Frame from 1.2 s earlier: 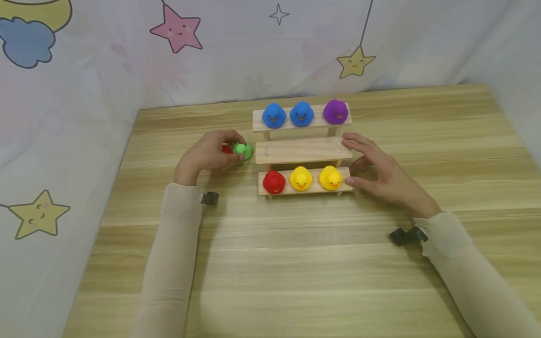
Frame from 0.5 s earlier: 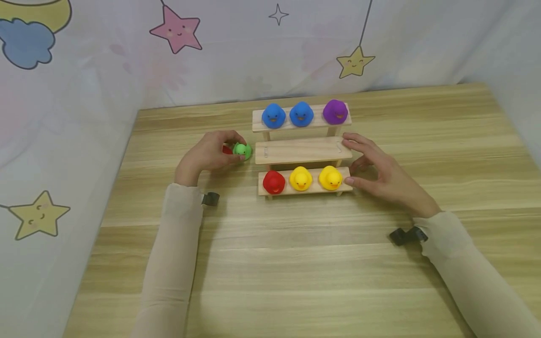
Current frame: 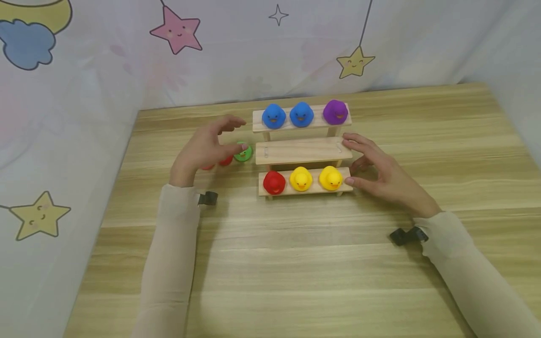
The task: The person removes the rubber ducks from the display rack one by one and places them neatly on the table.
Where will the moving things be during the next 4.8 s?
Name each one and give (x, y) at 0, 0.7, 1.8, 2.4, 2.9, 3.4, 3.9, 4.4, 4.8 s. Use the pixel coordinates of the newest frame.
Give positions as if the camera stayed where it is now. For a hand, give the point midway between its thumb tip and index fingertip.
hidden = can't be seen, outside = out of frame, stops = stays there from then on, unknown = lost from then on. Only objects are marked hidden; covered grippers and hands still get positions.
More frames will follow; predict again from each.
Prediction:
blue rubber duck: (273, 116) (273, 116) (273, 116) (274, 116) (271, 115) (259, 112) (237, 124) (230, 139) (228, 153)
left hand: (242, 136) (251, 118) (270, 116) (272, 114) (273, 115) (260, 114) (237, 126) (229, 141) (226, 156)

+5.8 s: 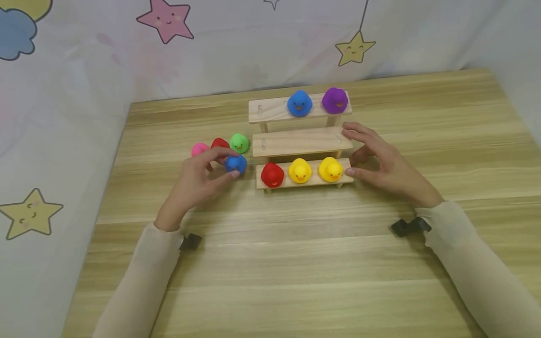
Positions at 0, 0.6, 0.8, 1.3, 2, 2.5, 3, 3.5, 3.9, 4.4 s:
left hand: (233, 167) (237, 171) (237, 171) (237, 170) (237, 169) (240, 164) (250, 162) (261, 138) (272, 122) (286, 110)

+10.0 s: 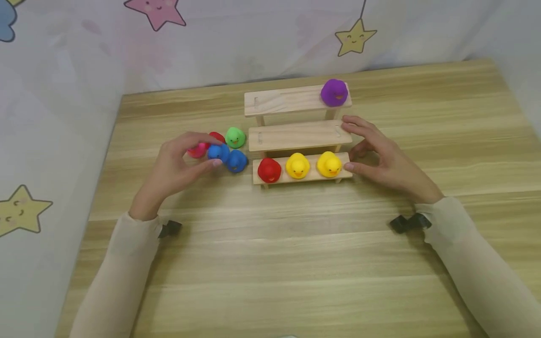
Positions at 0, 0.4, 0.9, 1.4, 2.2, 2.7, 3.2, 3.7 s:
blue rubber duck: (218, 153) (216, 158) (215, 163) stops
left hand: (217, 155) (215, 160) (214, 165) (211, 167) (214, 168) (218, 155) (239, 128) (272, 104)

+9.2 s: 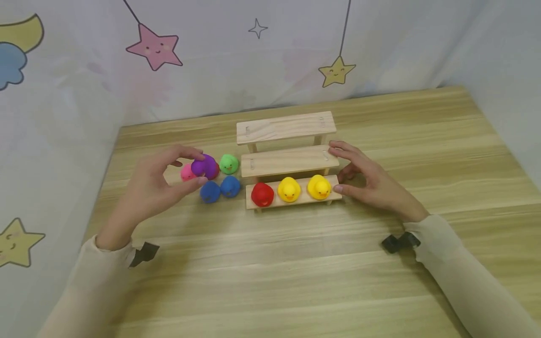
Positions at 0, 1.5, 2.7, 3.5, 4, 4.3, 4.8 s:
purple rubber duck: (204, 167) (185, 196) stops
left hand: (201, 170) (183, 199) (192, 195) (235, 190) (246, 194) (252, 196) (258, 196)

